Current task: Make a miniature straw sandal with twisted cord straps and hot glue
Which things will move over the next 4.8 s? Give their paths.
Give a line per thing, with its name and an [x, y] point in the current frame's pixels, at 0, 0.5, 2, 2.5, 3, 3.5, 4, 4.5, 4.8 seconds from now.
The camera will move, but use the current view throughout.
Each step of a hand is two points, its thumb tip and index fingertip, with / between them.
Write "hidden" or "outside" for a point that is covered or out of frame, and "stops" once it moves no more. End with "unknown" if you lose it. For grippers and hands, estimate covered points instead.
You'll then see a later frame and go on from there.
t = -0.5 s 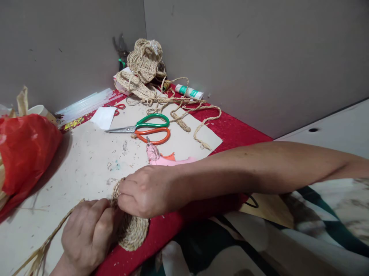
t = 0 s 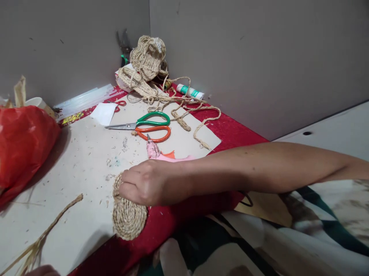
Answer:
miniature woven straw sandal: [129, 211] [128, 210] [143, 212] [143, 212] [143, 212] [100, 215] [73, 207] [72, 211] [93, 206]
right hand: [130, 189]/[134, 193] [136, 200]/[138, 201] unknown

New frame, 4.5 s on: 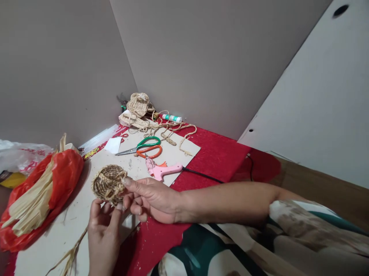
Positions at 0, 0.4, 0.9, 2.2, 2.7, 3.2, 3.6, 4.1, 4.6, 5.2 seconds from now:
miniature woven straw sandal: [111, 185] [119, 183] [106, 186] [117, 185] [117, 185] [117, 185] [117, 185] [117, 185] [117, 185] [120, 183]
left hand: [123, 201]/[112, 200] [132, 202]/[123, 202] [120, 199]/[109, 199] unknown
right hand: [122, 178]/[123, 198] [122, 182]/[123, 194] [135, 169]/[127, 190] [122, 145]/[148, 153] [99, 175]/[113, 174] [106, 178]/[120, 176] [113, 150]/[143, 156] [124, 168]/[135, 163] [123, 164]/[141, 163] [121, 180]/[114, 176]

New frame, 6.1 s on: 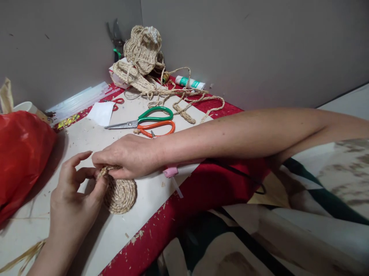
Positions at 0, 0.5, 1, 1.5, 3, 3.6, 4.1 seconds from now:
miniature woven straw sandal: [119, 191] [126, 192] [106, 189] [97, 195] [86, 191] [74, 218] [74, 219]
left hand: [104, 175]/[88, 154] [111, 183]/[99, 154] [105, 175]/[90, 156] [107, 181]/[90, 160] [107, 177]/[88, 154] [109, 184]/[89, 153] [110, 184]/[81, 154]
right hand: [112, 173]/[101, 171] [109, 176]/[103, 179] [109, 168]/[109, 158] [103, 183]/[116, 176] [103, 163]/[97, 157] [112, 180]/[105, 184] [118, 178]/[114, 182]

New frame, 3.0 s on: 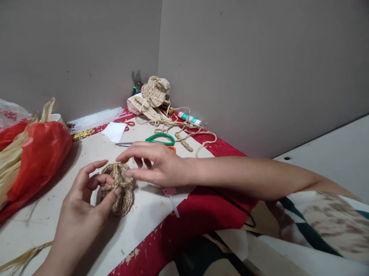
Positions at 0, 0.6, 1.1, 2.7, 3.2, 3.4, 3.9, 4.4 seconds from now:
miniature woven straw sandal: [118, 189] [117, 200] [119, 200] [117, 195] [125, 192] [129, 193] [127, 184] [126, 185]
left hand: [118, 186]/[105, 163] [118, 193]/[106, 162] [120, 193]/[101, 162] [101, 183]/[97, 189] [122, 184]/[129, 185] [122, 184]/[133, 190] [115, 181]/[122, 192] [127, 193]/[126, 191]
right hand: [123, 172]/[118, 167] [123, 189]/[115, 192] [127, 188]/[123, 191] [125, 183]/[134, 183] [120, 188]/[131, 189] [121, 188]/[132, 193] [120, 164]/[123, 162] [130, 167]/[138, 177]

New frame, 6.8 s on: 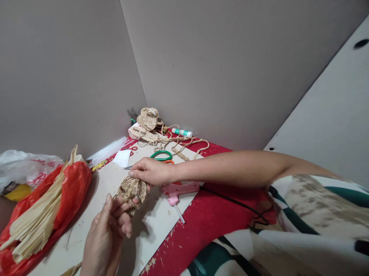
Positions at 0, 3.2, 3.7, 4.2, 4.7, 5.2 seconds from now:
miniature woven straw sandal: [131, 192] [112, 210] [114, 206] [118, 207] stops
right hand: [128, 175]/[136, 183] [112, 228]/[126, 218] [115, 201]/[108, 186] [128, 196]/[122, 193] [129, 198]/[123, 196] [123, 212]/[131, 212]

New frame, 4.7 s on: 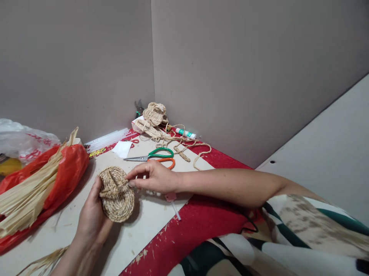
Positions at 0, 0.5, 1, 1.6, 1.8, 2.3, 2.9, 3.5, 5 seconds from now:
miniature woven straw sandal: [116, 194] [115, 191] [106, 189] [106, 190] [106, 190] [105, 187] [106, 189] [129, 195] [139, 182]
left hand: [104, 178]/[113, 169] [102, 177]/[114, 169] [96, 176]/[110, 172] [95, 177]/[109, 175] [95, 177]/[110, 173] [97, 179]/[111, 177] [96, 174]/[106, 169] [109, 176]/[113, 176] [139, 194]/[139, 202]
right hand: [129, 186]/[123, 183] [125, 197]/[131, 199] [110, 182]/[114, 194] [112, 184]/[109, 192] [111, 186]/[106, 191] [107, 188]/[109, 200] [125, 174]/[125, 191] [131, 191]/[132, 190] [139, 199]/[140, 195]

